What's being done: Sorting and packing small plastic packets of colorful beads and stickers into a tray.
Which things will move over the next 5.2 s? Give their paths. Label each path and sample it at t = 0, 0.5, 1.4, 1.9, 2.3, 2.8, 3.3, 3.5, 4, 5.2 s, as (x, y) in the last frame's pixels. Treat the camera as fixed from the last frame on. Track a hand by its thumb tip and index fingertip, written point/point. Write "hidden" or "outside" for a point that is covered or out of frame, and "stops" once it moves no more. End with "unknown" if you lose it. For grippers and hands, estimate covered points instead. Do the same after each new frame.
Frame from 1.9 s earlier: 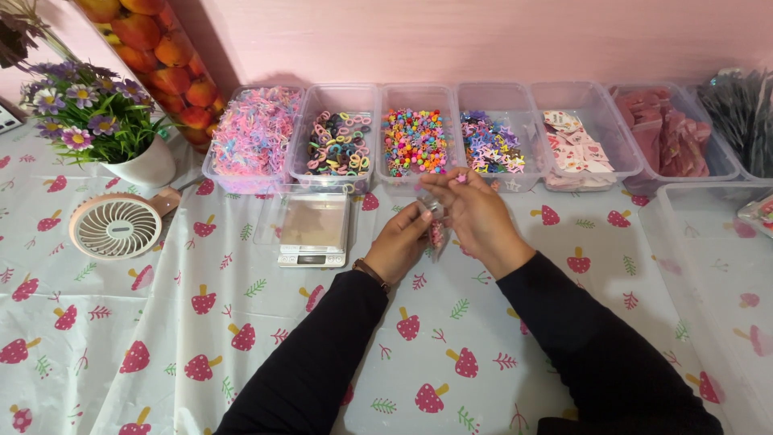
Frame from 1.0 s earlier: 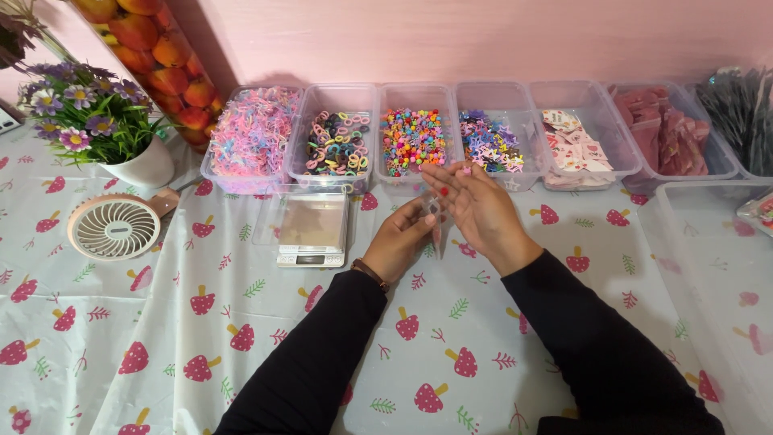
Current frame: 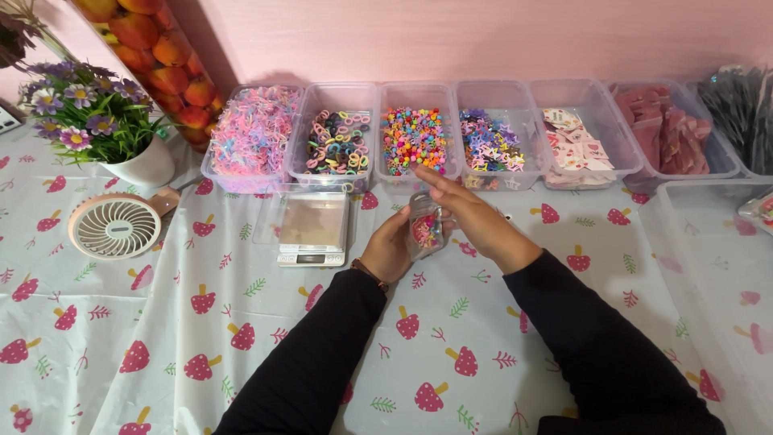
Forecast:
holographic pouch of colorful beads: (424, 227) (423, 225) (421, 227) (425, 235) (421, 231) (430, 230) (431, 231) (432, 231) (425, 222) (705, 141)
left hand: (406, 206)/(437, 196) (407, 203)/(436, 200) (414, 204)/(437, 194) (426, 218)/(443, 210) (396, 200)/(441, 212) (422, 207)/(422, 207) (427, 213)/(424, 212) (427, 214)/(425, 213) (448, 239)/(434, 211) (409, 202)/(428, 206)
right hand: (435, 193)/(414, 167) (448, 215)/(418, 173) (423, 207)/(422, 200) (424, 205)/(443, 245) (441, 215)/(433, 201) (440, 217)/(433, 186) (438, 219)/(428, 193) (440, 216)/(430, 192) (436, 208)/(432, 186) (733, 139)/(759, 139)

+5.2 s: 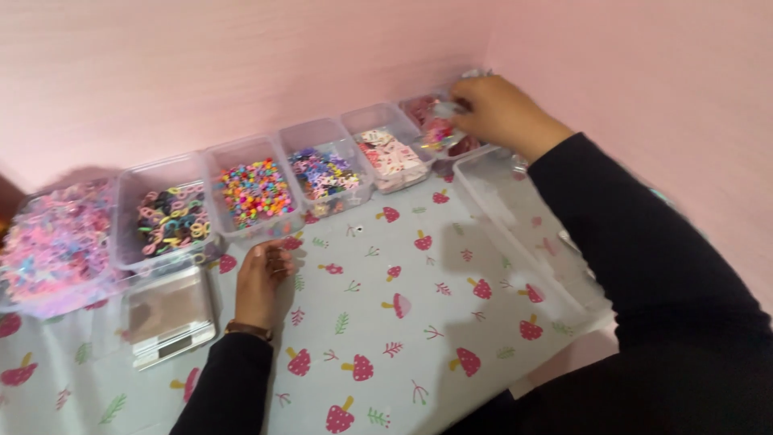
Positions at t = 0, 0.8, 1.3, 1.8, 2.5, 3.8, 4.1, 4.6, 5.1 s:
holographic pouch of colorful beads: (442, 126) (548, 171) (541, 164) (533, 154) (531, 154) hidden hidden hidden hidden
empty holographic pouch: hidden hidden hidden hidden hidden hidden (509, 107) (499, 68) (333, 188)
right hand: (456, 120)/(467, 116) (563, 154)/(562, 158) (556, 157)/(552, 154) (542, 164)/(546, 154) (554, 166)/(557, 150) (507, 123)/(513, 123) (517, 119)/(517, 116) (507, 80)/(513, 62) (339, 182)/(340, 178)

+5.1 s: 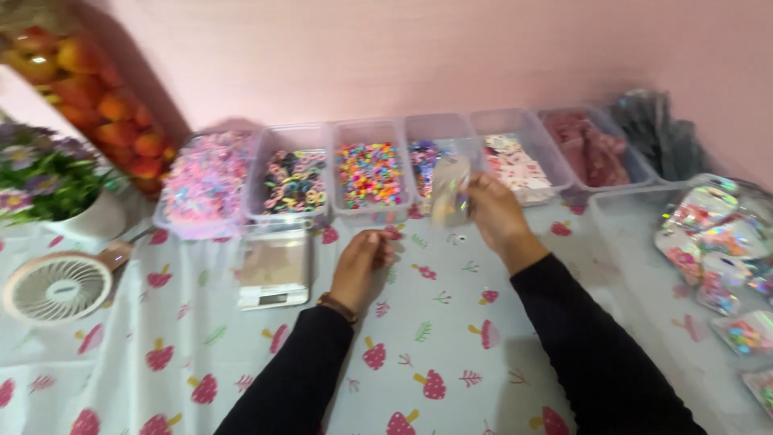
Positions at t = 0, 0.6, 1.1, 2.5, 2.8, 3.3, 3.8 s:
empty holographic pouch: (451, 192) (394, 262) (396, 265) (393, 260) (386, 256) stops
left hand: (372, 234)/(387, 235) (372, 248)/(400, 230) (383, 256)/(403, 238) (384, 241)/(409, 243) (365, 232)/(398, 234) stops
right hand: (459, 187)/(461, 184) (406, 256)/(410, 251) (412, 238)/(409, 232) (471, 181)/(454, 170) (501, 165)/(500, 158) (493, 176)/(501, 167) (519, 145)/(517, 144)

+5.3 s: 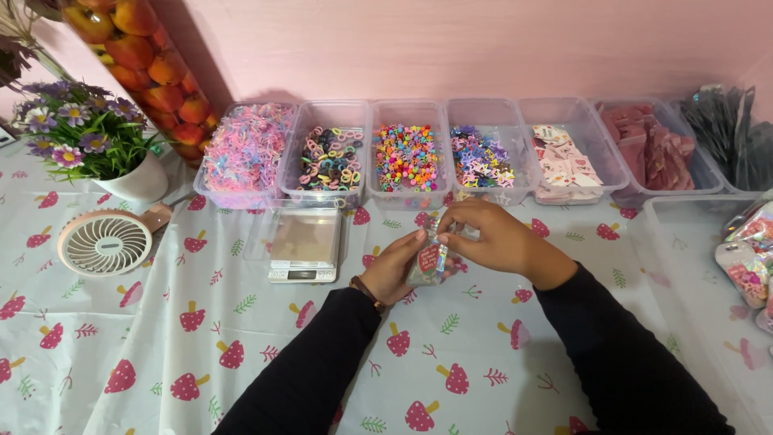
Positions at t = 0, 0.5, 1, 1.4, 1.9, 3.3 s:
empty holographic pouch: (429, 255) (436, 265) (433, 268) (435, 263) (418, 250) (381, 229)
red and white sticker: (429, 257) (437, 268) (434, 269) (434, 266) (417, 256) (382, 234)
left hand: (425, 233)/(448, 237) (438, 244)/(459, 238) (439, 252)/(456, 246) (432, 235)/(454, 244) (393, 219)/(437, 227) (356, 208)/(388, 201)
right hand: (442, 236)/(438, 238) (439, 252)/(442, 264) (432, 254)/(453, 272) (429, 242)/(454, 269) (449, 193)/(444, 196) (350, 173)/(379, 207)

